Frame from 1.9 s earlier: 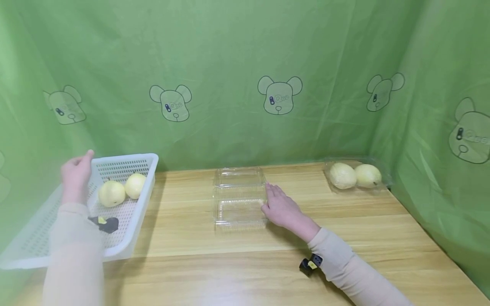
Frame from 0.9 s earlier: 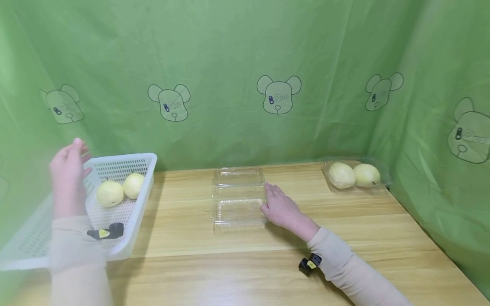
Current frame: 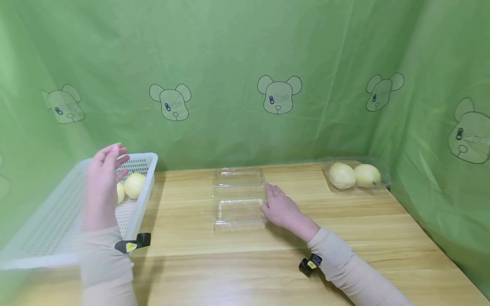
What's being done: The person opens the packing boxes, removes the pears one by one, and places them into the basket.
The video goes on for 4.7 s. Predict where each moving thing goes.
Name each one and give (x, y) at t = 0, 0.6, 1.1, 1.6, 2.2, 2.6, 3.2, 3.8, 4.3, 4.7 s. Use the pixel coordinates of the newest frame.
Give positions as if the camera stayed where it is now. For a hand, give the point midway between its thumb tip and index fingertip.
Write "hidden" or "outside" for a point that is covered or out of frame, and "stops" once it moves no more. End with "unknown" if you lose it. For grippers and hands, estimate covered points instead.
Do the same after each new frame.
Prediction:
empty clear plastic clamshell box: (240, 201) (240, 201) (240, 201) (240, 201) (240, 201) (232, 201) (218, 201) (197, 199) (184, 200) (181, 200)
left hand: (134, 144) (184, 154) (212, 168) (232, 191) (232, 204) (224, 206) (206, 209) (187, 210) (180, 207) (184, 202)

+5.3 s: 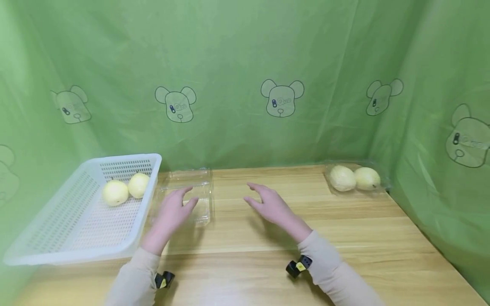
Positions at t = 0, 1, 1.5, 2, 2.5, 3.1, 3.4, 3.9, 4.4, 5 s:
clear plastic box with two pears: (356, 178) (356, 178) (356, 178) (355, 178) (353, 177) (330, 178) (321, 179) (308, 182) (297, 185) (285, 187)
left hand: (208, 190) (251, 162) (270, 160) (273, 168) (275, 175) (274, 177) (275, 178) (278, 181) (281, 183) (269, 181)
right hand: (258, 189) (352, 159) (389, 167) (392, 175) (388, 176) (363, 175) (353, 176) (339, 178) (328, 181) (316, 185)

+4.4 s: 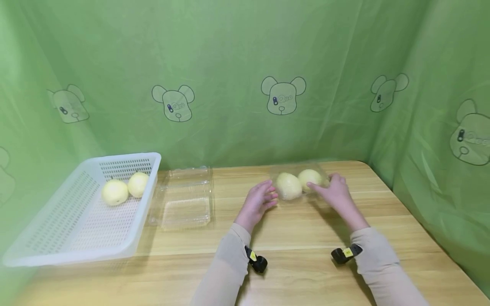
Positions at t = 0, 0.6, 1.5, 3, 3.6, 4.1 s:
clear plastic box with two pears: (299, 183) (287, 185) (270, 186) (262, 189) stops
left hand: (283, 181) (270, 179) (255, 180) (250, 183) stops
right hand: (330, 179) (318, 183) (304, 189) (275, 197) (264, 209) (264, 204)

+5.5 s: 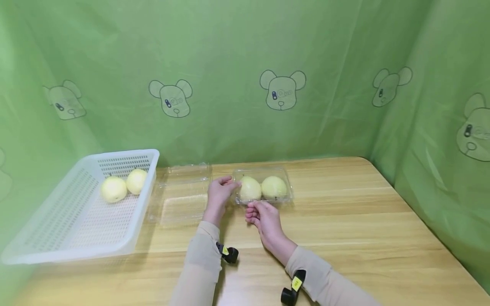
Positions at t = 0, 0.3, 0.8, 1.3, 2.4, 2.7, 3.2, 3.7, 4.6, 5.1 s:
left hand: (249, 180) (251, 182) (251, 182) (250, 183) (249, 182) (250, 182) (250, 180) (250, 181) (250, 189) (251, 187)

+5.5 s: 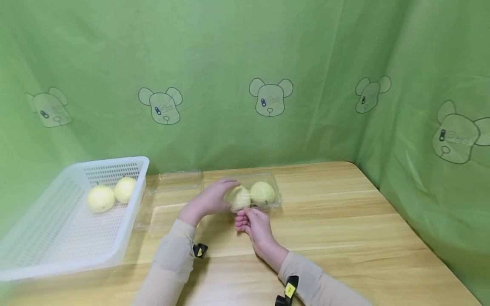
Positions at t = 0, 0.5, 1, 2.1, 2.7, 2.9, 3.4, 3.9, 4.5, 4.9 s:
left hand: (246, 193) (249, 193) (248, 192) (248, 185) (247, 184) (248, 184) (243, 175) (242, 172) (239, 167) (236, 165)
right hand: (252, 210) (252, 210) (263, 205) (265, 204) (264, 204) (264, 204) (264, 206) (263, 206) (263, 206) (260, 210)

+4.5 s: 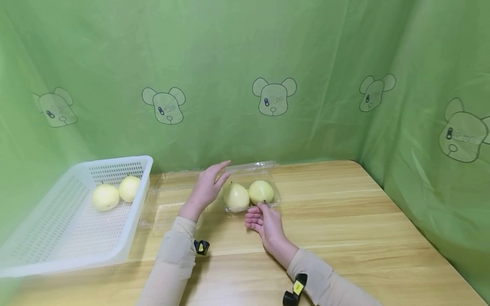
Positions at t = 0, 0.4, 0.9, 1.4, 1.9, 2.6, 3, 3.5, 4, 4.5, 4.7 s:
left hand: (242, 167) (240, 164) (237, 163) (235, 164) (235, 168) (236, 169) (235, 171) (232, 176) stops
right hand: (266, 205) (263, 209) (263, 198) (283, 179) (288, 180) (286, 189) stops

